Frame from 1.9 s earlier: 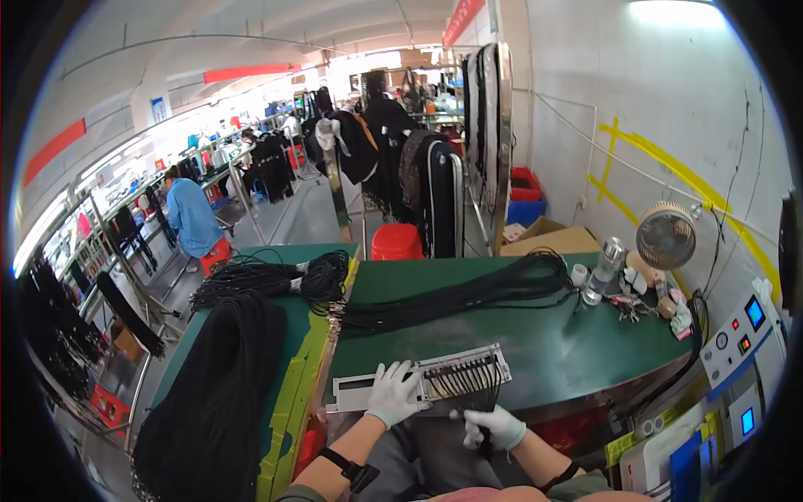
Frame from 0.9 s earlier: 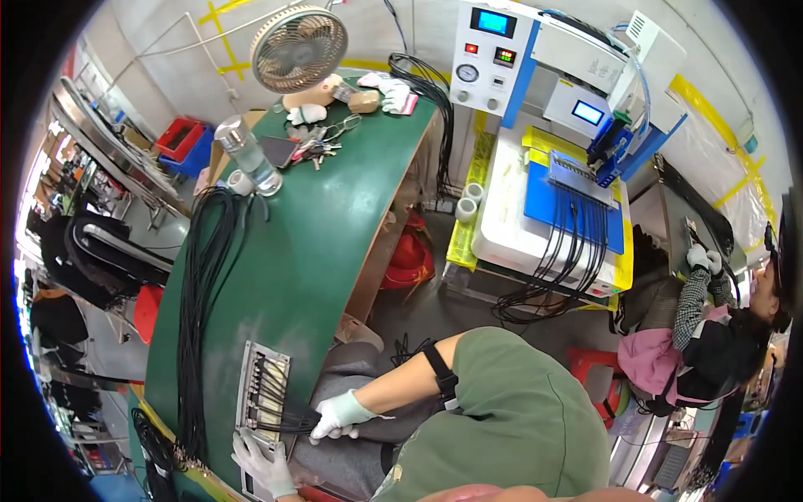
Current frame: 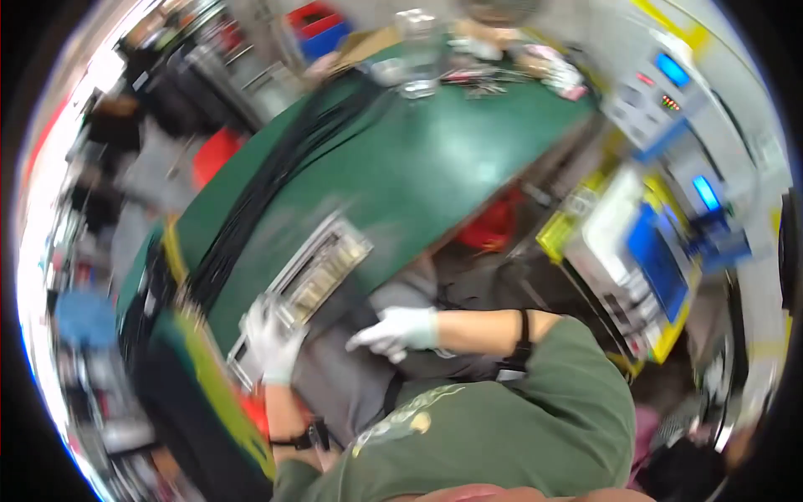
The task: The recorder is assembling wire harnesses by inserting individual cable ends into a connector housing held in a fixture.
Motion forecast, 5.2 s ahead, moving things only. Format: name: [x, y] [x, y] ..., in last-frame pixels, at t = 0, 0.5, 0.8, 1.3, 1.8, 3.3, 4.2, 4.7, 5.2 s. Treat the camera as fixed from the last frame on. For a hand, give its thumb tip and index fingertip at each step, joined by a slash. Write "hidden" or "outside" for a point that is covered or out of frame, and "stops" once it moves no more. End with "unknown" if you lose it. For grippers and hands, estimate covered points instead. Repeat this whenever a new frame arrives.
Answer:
metal slotted cable fixture: [296, 304] [282, 310] [282, 310] [282, 310] [284, 311] [330, 295] [334, 292] stops
bunch of black cables: [358, 314] [397, 332] [379, 342] [251, 227] stops
left hand: [301, 331]/[270, 297] [356, 365]/[351, 304] [290, 306]/[325, 302] [153, 336]/[157, 325] [250, 340]/[243, 334] [141, 398]/[142, 390] [143, 400]/[143, 393] [142, 397]/[143, 390] [153, 374]/[153, 380]
right hand: [358, 339]/[352, 350] [400, 352]/[392, 358] [411, 354]/[401, 337] [326, 140]/[307, 137] [349, 277]/[323, 236] [349, 219]/[332, 202] [350, 217]/[335, 201] unknown

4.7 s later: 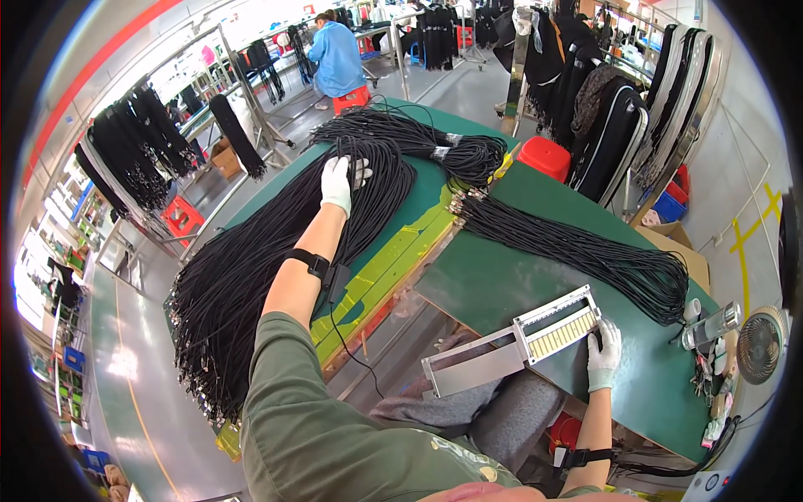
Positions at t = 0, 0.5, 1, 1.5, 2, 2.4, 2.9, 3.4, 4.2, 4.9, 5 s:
looped bunch of black cables: hidden [330, 181] [325, 180] [312, 173] [284, 229] [304, 261] [316, 192] [398, 204] [508, 316] [477, 340] [476, 341]
left hand: [343, 156]/[350, 156] [373, 167]/[363, 167] [369, 164]/[363, 165] [343, 142]/[341, 145] [358, 208]/[352, 213] [394, 281]/[387, 262] [285, 221]/[286, 205] [247, 203]/[249, 184] [322, 203]/[335, 202] [296, 274]/[303, 258] [291, 274]/[299, 257]

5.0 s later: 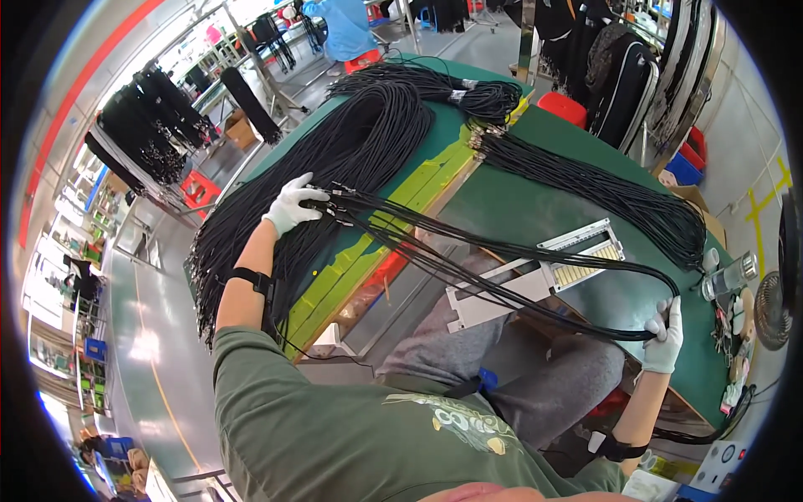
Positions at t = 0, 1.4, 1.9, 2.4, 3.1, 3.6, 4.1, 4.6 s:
looped bunch of black cables: [502, 266] [566, 259] [640, 310] [663, 335] [641, 321] [646, 321] [653, 311] [654, 306]
left hand: [315, 215]/[322, 198] [376, 145]/[398, 129] [578, 254]/[582, 250] [574, 260]/[594, 238] [509, 287]/[511, 255] [561, 240]/[554, 205] [529, 244]/[529, 230] [541, 259]/[535, 253]
right hand: [679, 299]/[668, 301] [692, 352]/[693, 340] [699, 350]/[715, 354] [620, 298]/[625, 288] [610, 303]/[624, 282] [587, 283]/[608, 248] [593, 278]/[601, 270] [576, 280]/[584, 275]

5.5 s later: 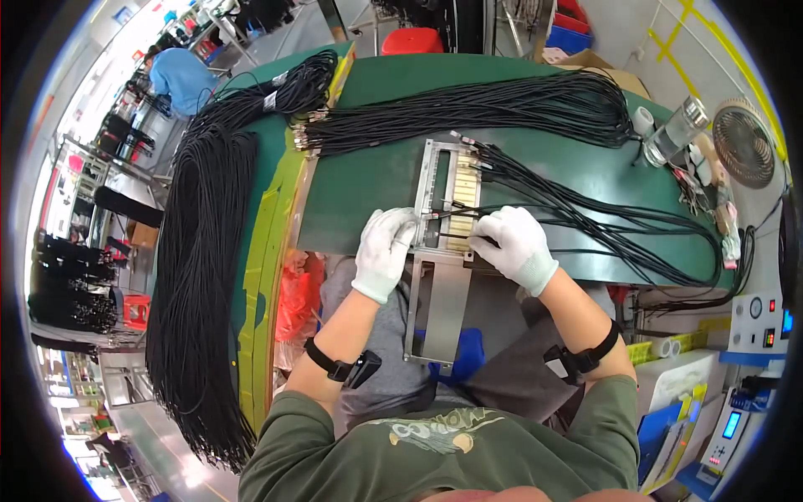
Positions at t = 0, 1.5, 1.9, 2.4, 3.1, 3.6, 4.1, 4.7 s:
left hand: [409, 227]/[410, 217] [412, 222]/[406, 215] [438, 243]/[429, 237] [415, 226]/[406, 225] [445, 244]/[444, 226] [432, 227]/[422, 221] [418, 222]/[410, 220] [413, 218]/[413, 207]
right hand: [475, 243]/[481, 239] [497, 218]/[501, 212] [468, 241]/[470, 230] [474, 240]/[478, 233] [481, 236]/[487, 233] [486, 227]/[492, 217] [480, 229]/[482, 219] [488, 228]/[494, 226]

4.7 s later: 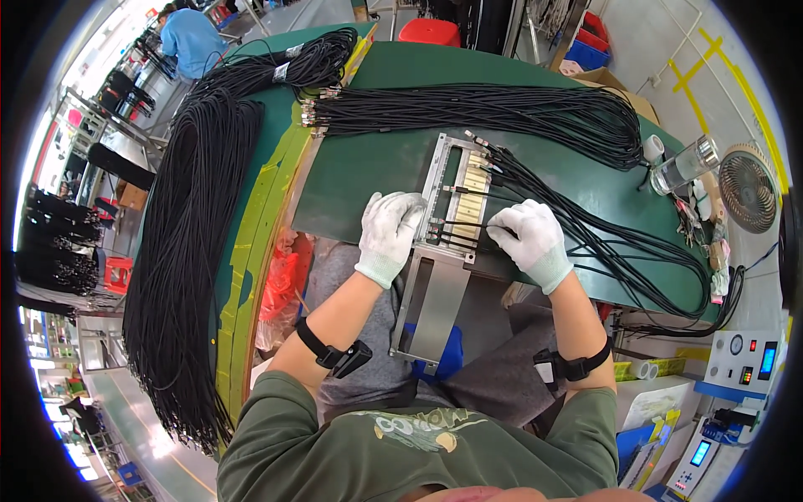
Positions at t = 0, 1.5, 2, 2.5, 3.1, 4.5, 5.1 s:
left hand: [417, 211]/[418, 200] [445, 225]/[434, 221] [424, 206]/[421, 200] [455, 227]/[456, 213] [457, 218]/[445, 209] [441, 207]/[438, 202] [425, 194]/[418, 195]
right hand: [491, 231]/[497, 230] [460, 237]/[465, 226] [487, 220]/[493, 219] [480, 218]/[486, 215] [485, 222]/[489, 212] [455, 228]/[456, 213] [488, 215]/[491, 214]

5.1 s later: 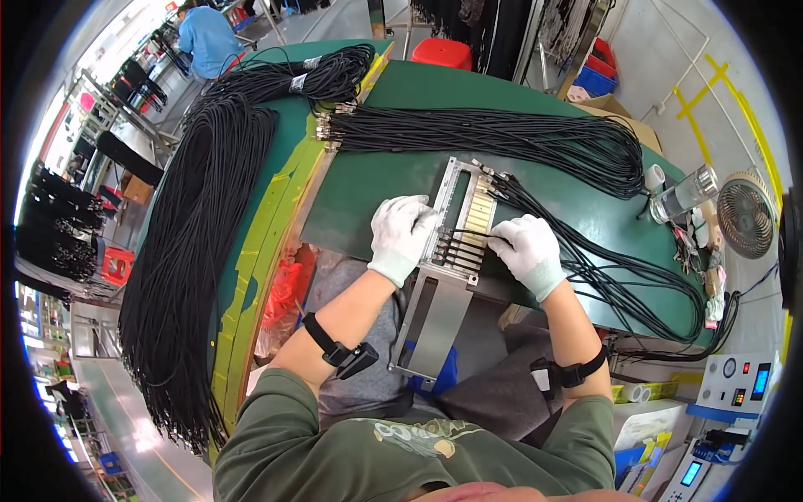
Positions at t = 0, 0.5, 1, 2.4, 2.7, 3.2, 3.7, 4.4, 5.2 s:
left hand: [432, 216]/[425, 216] [434, 218]/[433, 214] [465, 252]/[469, 237] [432, 208]/[429, 203] [429, 212]/[427, 204] [466, 240]/[466, 225] [464, 232]/[463, 222] [445, 208]/[440, 204] [436, 204]/[436, 198]
right hand: [492, 240]/[495, 239] [490, 242]/[496, 239] [496, 231]/[503, 226] [496, 237]/[498, 229] [502, 233]/[504, 227] [499, 239]/[502, 232] [522, 209]/[526, 205] [492, 228]/[496, 218] [498, 222]/[502, 221]

